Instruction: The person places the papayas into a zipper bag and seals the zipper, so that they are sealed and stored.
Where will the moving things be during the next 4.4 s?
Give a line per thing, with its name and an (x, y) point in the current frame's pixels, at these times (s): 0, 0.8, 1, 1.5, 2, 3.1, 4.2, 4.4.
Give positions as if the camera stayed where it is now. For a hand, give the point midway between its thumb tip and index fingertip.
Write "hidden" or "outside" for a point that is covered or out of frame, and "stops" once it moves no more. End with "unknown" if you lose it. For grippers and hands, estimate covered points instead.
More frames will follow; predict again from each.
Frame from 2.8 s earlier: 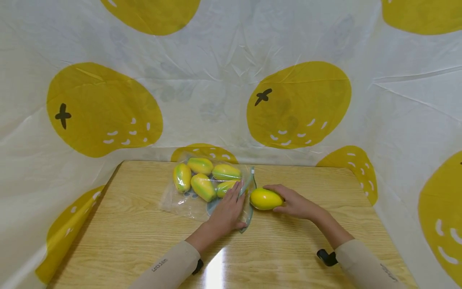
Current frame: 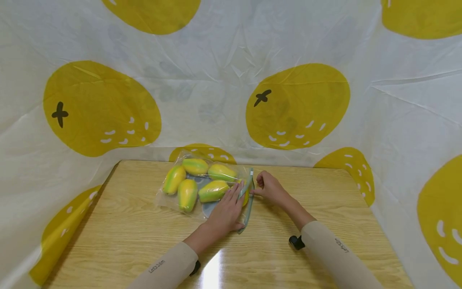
right hand: (259, 187) (260, 174) (257, 173) (257, 175) (256, 173) (255, 172) stops

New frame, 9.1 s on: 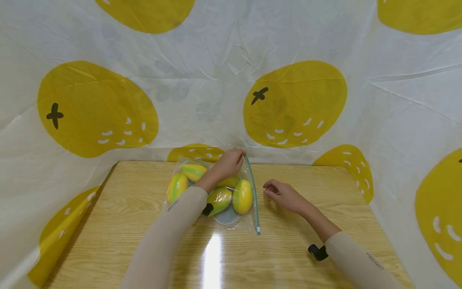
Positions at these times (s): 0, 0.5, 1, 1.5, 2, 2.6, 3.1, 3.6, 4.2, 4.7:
yellow papaya: (243, 197) (243, 197) (243, 197) (243, 197) (242, 196) (247, 196) (263, 197) (273, 198) stops
clear zipper bag of papayas: (212, 194) (212, 194) (213, 193) (213, 193) (213, 193) (219, 194) (235, 194) (246, 195) stops
left hand: (250, 157) (247, 161) (223, 157) (182, 167) (181, 176) (186, 179) (202, 181) (212, 182) stops
right hand: (269, 191) (259, 182) (257, 185) (256, 185) (256, 186) (264, 185) (281, 185) (292, 186) stops

